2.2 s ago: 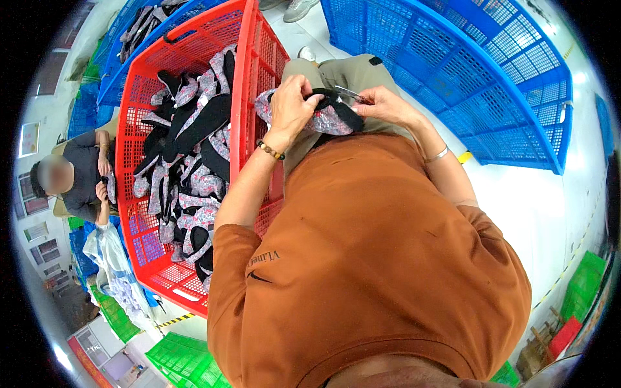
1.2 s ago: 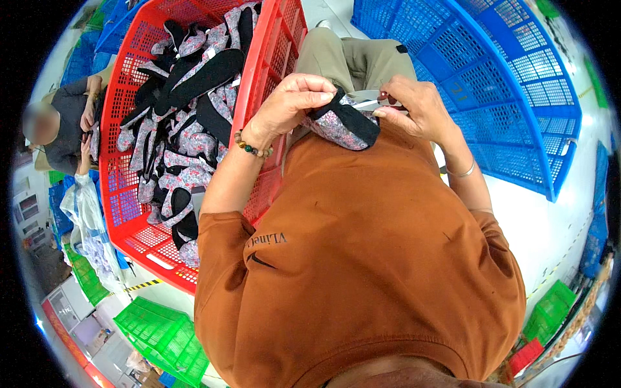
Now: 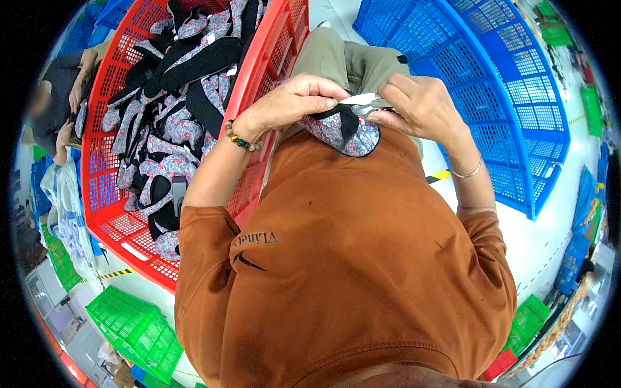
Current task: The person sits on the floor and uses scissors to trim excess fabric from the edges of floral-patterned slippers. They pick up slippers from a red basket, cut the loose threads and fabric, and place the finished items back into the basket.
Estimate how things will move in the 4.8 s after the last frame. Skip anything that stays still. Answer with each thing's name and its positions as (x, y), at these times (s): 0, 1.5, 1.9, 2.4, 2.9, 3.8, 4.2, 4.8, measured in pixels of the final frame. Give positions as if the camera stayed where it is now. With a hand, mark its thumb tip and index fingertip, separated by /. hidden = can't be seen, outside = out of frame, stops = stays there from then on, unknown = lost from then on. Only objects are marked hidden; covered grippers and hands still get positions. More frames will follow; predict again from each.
red-handled thread snips: (369, 102) (364, 107) (363, 110) (378, 120) (382, 78) (381, 105) (373, 95) (402, 66)
black fabric strip: (349, 124) (358, 141) (359, 141) (356, 141) (418, 69) (400, 68) stops
left hand: (337, 106)/(351, 106) (336, 114)/(344, 114) (336, 114)/(345, 114) (336, 114)/(343, 113) (339, 123)/(345, 116) (336, 126)/(340, 115) (343, 122)/(337, 111) (346, 102)/(348, 103)
right hand: (376, 117)/(393, 100) (371, 119)/(386, 102) (370, 121)/(386, 105) (370, 133)/(383, 117) (389, 88)/(392, 93) (364, 127)/(376, 108) (353, 105)/(357, 100) (390, 77)/(384, 77)

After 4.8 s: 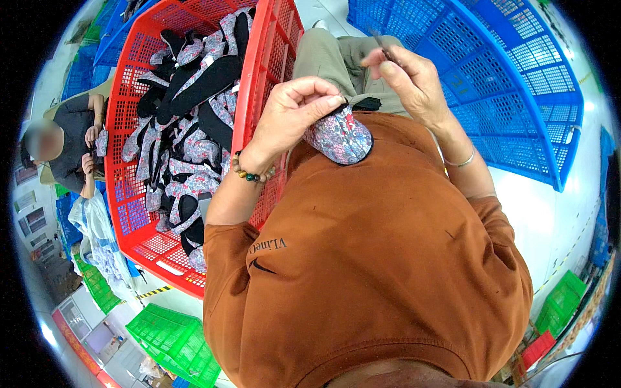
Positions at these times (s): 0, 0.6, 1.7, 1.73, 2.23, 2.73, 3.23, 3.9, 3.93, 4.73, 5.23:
floral slipper with black sole: (332, 128) (331, 129) (324, 124) (323, 124) (334, 131) (336, 133) (337, 131) (337, 128) (337, 128) (331, 120) (330, 95)
red-handled thread snips: (386, 52) (360, 101) (354, 95) (353, 95) (364, 92) (369, 95) (359, 96) (382, 83) (383, 91) (385, 63) (376, 75)
left hand: (338, 100)/(341, 101) (319, 90)/(328, 92) (252, 56)/(242, 39) (255, 57)/(246, 40) (334, 121)/(339, 111) (337, 110)/(344, 107) (338, 105)/(345, 107) (337, 111)/(346, 106) (337, 110)/(346, 105) (330, 106)/(336, 90) (335, 99)/(336, 77)
right hand: (375, 67)/(372, 67) (366, 115)/(382, 96) (351, 133)/(349, 112) (350, 134)/(348, 113) (352, 125)/(351, 110) (357, 106)/(360, 94) (358, 107)/(363, 92) (369, 96)/(378, 84) (368, 101)/(376, 88) (370, 79)/(372, 81) (365, 109)/(358, 76)

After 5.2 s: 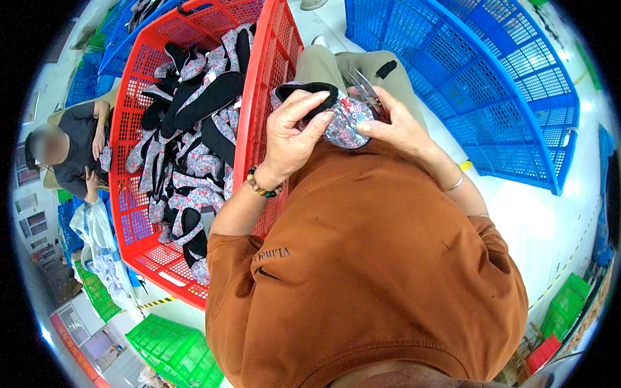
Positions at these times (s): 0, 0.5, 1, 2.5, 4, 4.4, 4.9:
floral slipper with black sole: (325, 113) (321, 105) (332, 111) (335, 100) (298, 115) (287, 139) (293, 140)
red-handled thread snips: (369, 92) (369, 91) (375, 86) (386, 58) (331, 70) (328, 85) (335, 85)
left hand: (330, 116)/(330, 96) (327, 112)/(327, 91) (324, 108)/(327, 87) (309, 99)/(303, 72) (290, 104)/(299, 100) (286, 118)/(299, 104) (285, 114)/(301, 96)
right hand: (359, 125)/(352, 93) (352, 128)/(349, 93) (353, 124)/(359, 90) (360, 82)/(362, 55) (320, 87)/(319, 91) (319, 102)/(324, 110) (332, 118)/(327, 112)

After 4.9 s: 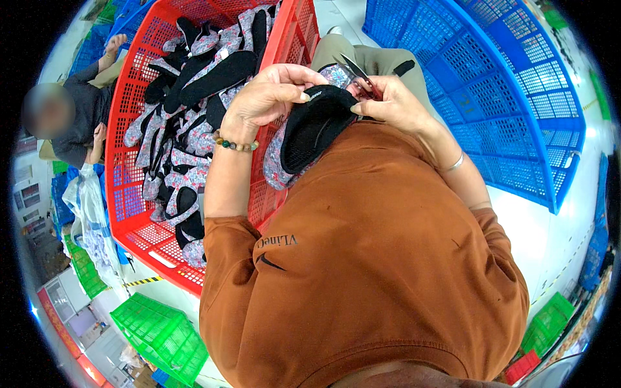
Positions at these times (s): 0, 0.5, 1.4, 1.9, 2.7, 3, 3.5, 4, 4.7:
floral slipper with black sole: (310, 126) (308, 134) (324, 120) (327, 118) (357, 85) (349, 86) (345, 83) (358, 68) (340, 82)
red-handled thread snips: (361, 76) (357, 82) (384, 70) (387, 74) (410, 78) (397, 95) (380, 91) (408, 8) (410, 36)
left hand: (306, 98)/(324, 82) (319, 102)/(332, 88) (317, 111)/(324, 100) (314, 112)/(322, 102) (347, 101)/(346, 76) (337, 103)/(338, 90) (329, 92)/(330, 81) (340, 91)/(337, 73) (328, 75)/(333, 71)
right hand: (354, 109)/(349, 102) (357, 109)/(366, 103) (379, 86)/(387, 89) (375, 103)/(378, 95) (375, 103)/(385, 96) (366, 107)/(373, 97) (354, 99)/(363, 87) (376, 20)/(379, 21) (387, 50)/(385, 46)

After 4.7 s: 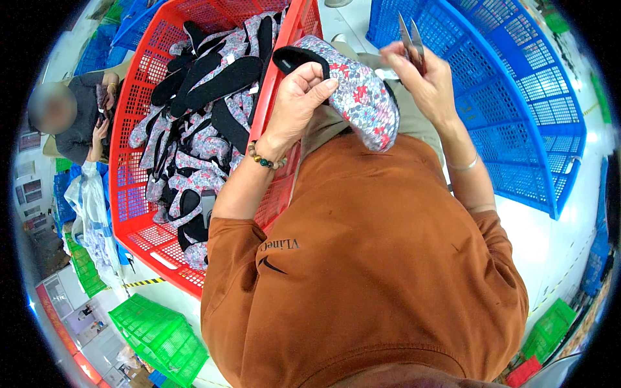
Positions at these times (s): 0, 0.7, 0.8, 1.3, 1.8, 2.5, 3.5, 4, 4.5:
floral slipper with black sole: (344, 89) (352, 78) (348, 75) (317, 83) (293, 76) (293, 90) outside hidden hidden
red-handled thread snips: (412, 45) (422, 32) (428, 23) (384, 53) (353, 87) (361, 82) (381, 55) (374, 65) (365, 69)
left hand: (333, 82)/(337, 78) (347, 91)/(356, 73) (337, 85)/(346, 71) (293, 60)/(311, 50) (263, 62)/(284, 47) (270, 66)/(290, 58) outside (230, 67)/(227, 68) (222, 145)/(221, 147)
right hand: (389, 58)/(388, 55) (403, 33)/(407, 37) (402, 30)/(403, 34) (359, 73)/(361, 56) (331, 120)/(335, 83) (341, 109)/(359, 92) (372, 58)/(368, 71) (364, 70)/(363, 83) (353, 80)/(354, 83)

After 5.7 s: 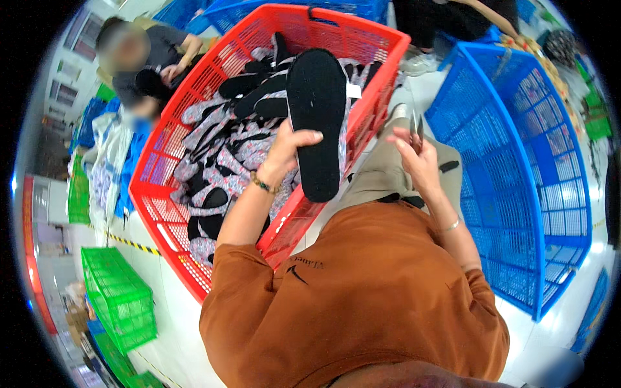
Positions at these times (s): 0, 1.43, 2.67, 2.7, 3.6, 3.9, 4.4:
red-handled thread snips: (416, 136) (428, 162) (430, 158) (423, 154) (444, 146) (428, 159) (438, 155)
floral slipper with black sole: (318, 121) (377, 153) (380, 152) (381, 152) (398, 178) (385, 179) (398, 136)
left hand: (319, 135)/(324, 117) (360, 133)/(379, 117) (369, 132)/(386, 121) (373, 134)/(387, 121) (398, 196)/(403, 170) (394, 155)/(398, 154) (385, 128)/(397, 122)
right hand: (399, 142)/(396, 131) (427, 168)/(438, 167) (425, 160)/(435, 163) (427, 158)/(435, 163) (421, 155)/(440, 142) (412, 164)/(425, 144) (409, 176)/(427, 138)

